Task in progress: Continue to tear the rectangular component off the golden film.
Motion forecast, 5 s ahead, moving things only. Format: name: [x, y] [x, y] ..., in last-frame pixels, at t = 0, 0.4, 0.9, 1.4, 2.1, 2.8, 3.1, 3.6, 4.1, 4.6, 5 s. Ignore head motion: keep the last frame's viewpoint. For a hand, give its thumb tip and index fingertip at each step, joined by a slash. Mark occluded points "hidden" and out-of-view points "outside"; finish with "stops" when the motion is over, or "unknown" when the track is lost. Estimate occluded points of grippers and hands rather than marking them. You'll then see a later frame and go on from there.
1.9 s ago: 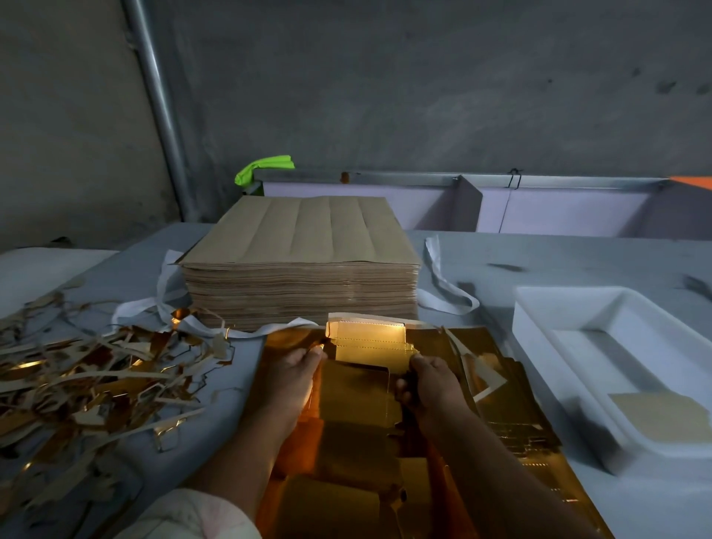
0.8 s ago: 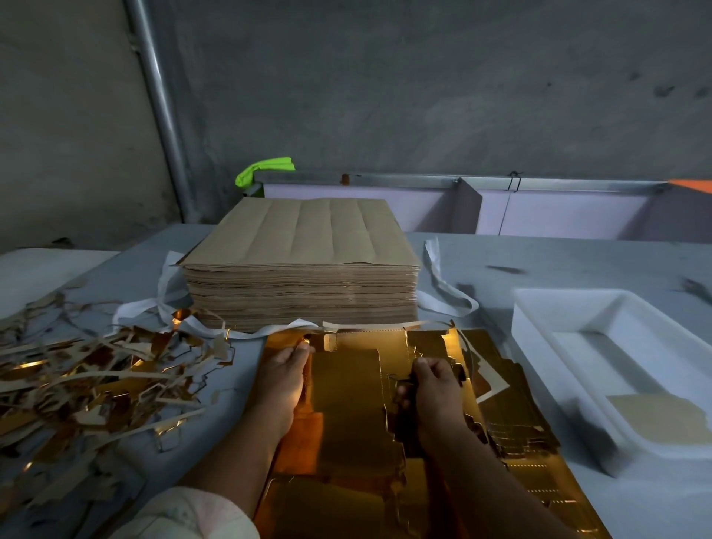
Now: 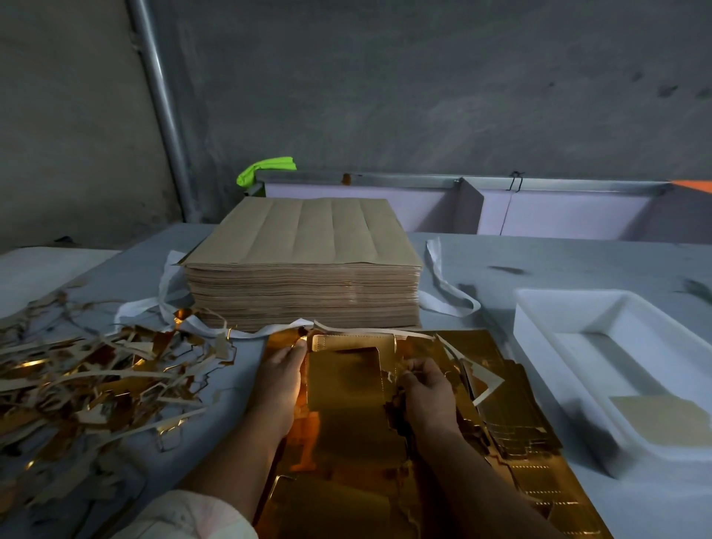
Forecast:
left hand: [301, 336]/[309, 352] [303, 338]/[307, 345] [304, 339]/[312, 353] [308, 339]/[311, 348] [325, 332]/[321, 333] [316, 332]/[316, 337] [313, 334]/[313, 339] [310, 334]/[312, 339] [311, 333]/[314, 343] [327, 343]/[322, 350] [325, 339]/[322, 344]
right hand: [405, 370]/[398, 366] [406, 371]/[398, 368] [403, 372]/[392, 376] [386, 370]/[385, 378] [387, 371]/[384, 380] [387, 370]/[383, 380] [388, 371]/[386, 382] [387, 372]/[387, 383] [392, 369]/[392, 381] [397, 364]/[391, 371] [394, 365]/[388, 374]

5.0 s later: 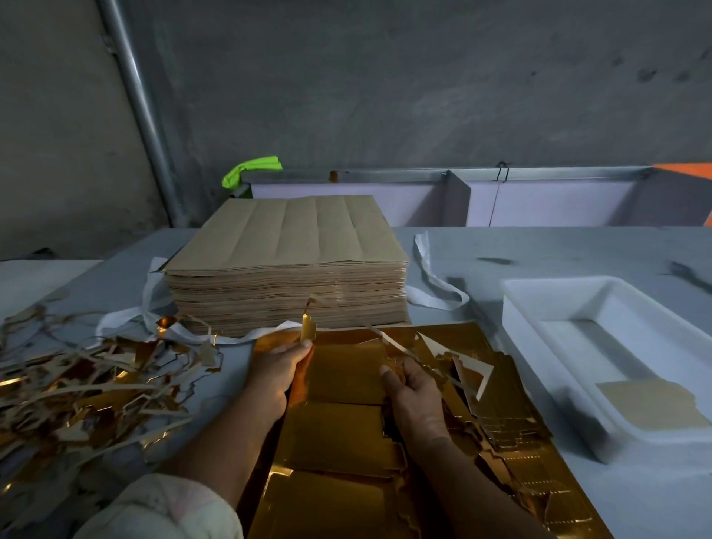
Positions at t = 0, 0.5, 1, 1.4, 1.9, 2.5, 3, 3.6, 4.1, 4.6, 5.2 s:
gold die-cut film sheet: [338, 445] [341, 441] [341, 442] [347, 445] [343, 448] [343, 446] [344, 447] [332, 454] [329, 458] stops
gold rectangular cutout: [347, 373] [354, 365] [359, 361] [365, 353] [370, 349] [371, 348] [364, 355] [340, 358] [326, 347] [322, 344] [314, 342]
gold rectangular cutout: [338, 438] [345, 428] [347, 421] [351, 413] [355, 417] [340, 412] [339, 415] [333, 417] [333, 413] stops
gold rectangular cutout: [328, 505] [332, 496] [335, 487] [337, 481] [330, 482] [328, 479] [332, 480] [323, 477] stops
left hand: [312, 340]/[309, 346] [320, 340]/[315, 346] [304, 366]/[316, 368] [302, 354]/[315, 360] [315, 373]/[320, 364] [295, 334]/[306, 340] [326, 346]/[325, 346] [307, 347]/[309, 347] [287, 338]/[288, 336] [284, 332]/[282, 328] [271, 333]/[273, 331]
right hand: [381, 363]/[376, 373] [393, 358]/[383, 359] [396, 356]/[386, 360] [402, 352]/[395, 359] [407, 351]/[396, 357] [407, 351]/[394, 361] [403, 353]/[392, 363] [388, 360]/[382, 370] [396, 365]/[381, 360] [361, 376]/[357, 383] [373, 365]/[370, 384]

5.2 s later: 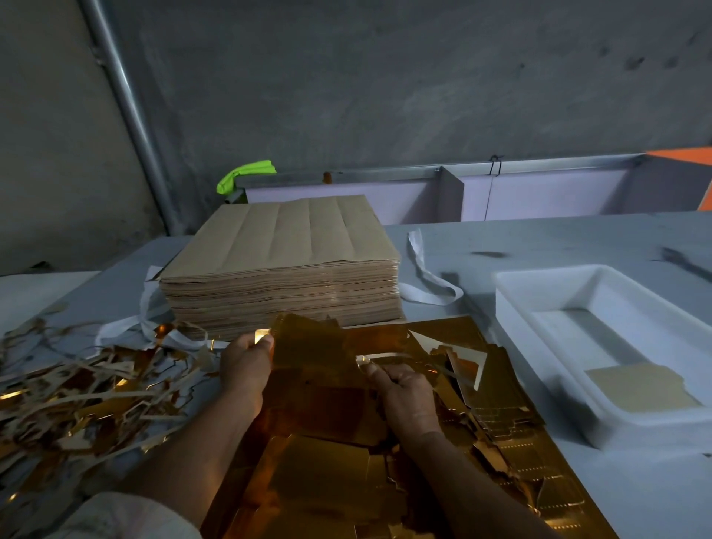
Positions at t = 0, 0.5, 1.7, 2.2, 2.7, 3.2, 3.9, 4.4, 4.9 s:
gold die-cut film sheet: [325, 458] [324, 459] hidden hidden [362, 469] [327, 463] [321, 463] [319, 458] [322, 454]
gold rectangular cutout: [308, 342] [309, 331] [489, 368] [499, 385] [507, 390] stops
gold rectangular cutout: [325, 409] [322, 407] hidden hidden hidden [330, 411] [326, 414] [318, 395] [328, 379]
left hand: [266, 335]/[268, 334] [267, 328]/[275, 330] [453, 322]/[455, 322] [466, 333]/[468, 334] [423, 304]/[428, 310] [291, 347]/[294, 358] [303, 377]/[298, 386] [279, 364]/[288, 375] [279, 353]/[290, 367]

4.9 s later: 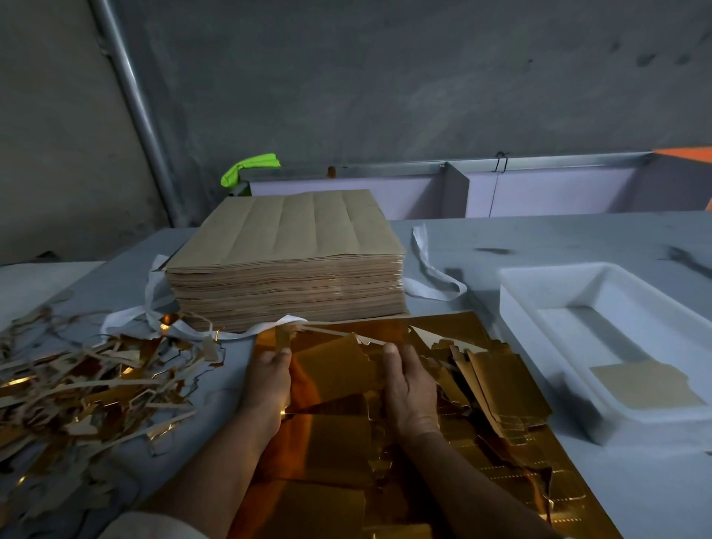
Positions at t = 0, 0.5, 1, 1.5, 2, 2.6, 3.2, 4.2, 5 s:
gold rectangular cutout: [332, 371] [339, 371] [341, 370] [345, 371] [345, 365] [351, 348] [338, 365] [332, 362] [330, 358]
gold rectangular cutout: [323, 449] [333, 445] [337, 446] [339, 443] [335, 426] [337, 426] [345, 439] [341, 428] [334, 427]
left hand: [283, 345]/[294, 359] [295, 346]/[306, 363] [295, 346]/[304, 370] [297, 347]/[308, 370] [284, 347]/[297, 364] [285, 347]/[296, 364] [299, 342]/[308, 364] [287, 352]/[293, 364] [286, 350]/[293, 366]
right hand: [385, 343]/[379, 358] [373, 356]/[372, 373] [381, 354]/[376, 375] [385, 354]/[378, 368] [391, 352]/[382, 365] [390, 342]/[379, 355] [376, 350]/[369, 366] [388, 360]/[377, 369] [370, 348]/[364, 355]

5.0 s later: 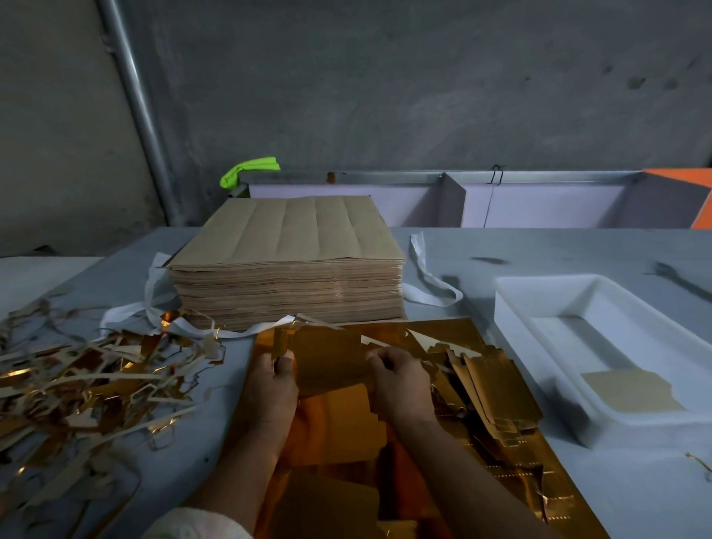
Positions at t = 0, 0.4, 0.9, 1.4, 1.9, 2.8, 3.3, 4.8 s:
gold die-cut film sheet: [332, 445] [333, 449] [341, 460] [339, 466] [332, 455] [363, 451] [361, 454] [360, 536]
gold rectangular cutout: [332, 358] [357, 350] [488, 351] [492, 379] stops
gold rectangular cutout: [334, 426] [335, 428] [339, 435] [343, 426] [344, 405] [368, 384] [371, 385] [353, 414]
left hand: [288, 349]/[294, 365] [288, 346]/[296, 360] [298, 345]/[306, 355] [303, 324]/[314, 338] [308, 303]/[319, 320] [317, 369]/[324, 386] [317, 369]/[324, 383] [292, 365]/[299, 380]
right hand: [371, 349]/[366, 355] [405, 350]/[397, 357] [514, 369]/[510, 368] [450, 370]/[450, 381] [379, 421]/[381, 417] [408, 387]/[400, 400] [411, 388]/[401, 395] [407, 401]/[401, 425]

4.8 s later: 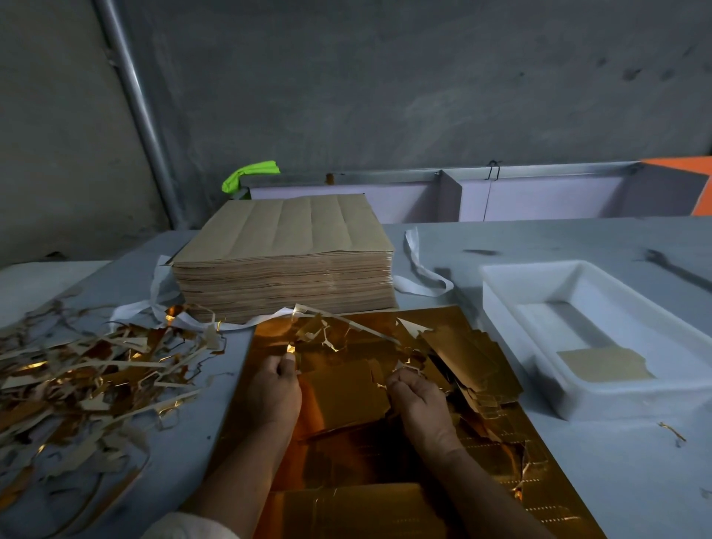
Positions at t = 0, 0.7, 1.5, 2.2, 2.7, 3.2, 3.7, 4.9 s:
gold rectangular cutout: [343, 393] [342, 397] [357, 381] [389, 346] [389, 345] [381, 348] [378, 349] [352, 337]
left hand: [287, 351]/[294, 365] [292, 349]/[297, 364] [283, 349]/[292, 360] [280, 353]/[289, 361] [283, 353]/[292, 360] [313, 327]/[299, 319] [357, 340]/[344, 335] [325, 318]/[311, 317]
right hand: [392, 379]/[386, 400] [376, 382]/[376, 400] [399, 366]/[388, 381] [425, 359]/[410, 370] [422, 357]/[407, 370] [417, 356]/[402, 366] [413, 358]/[398, 371] [365, 384]/[368, 409]

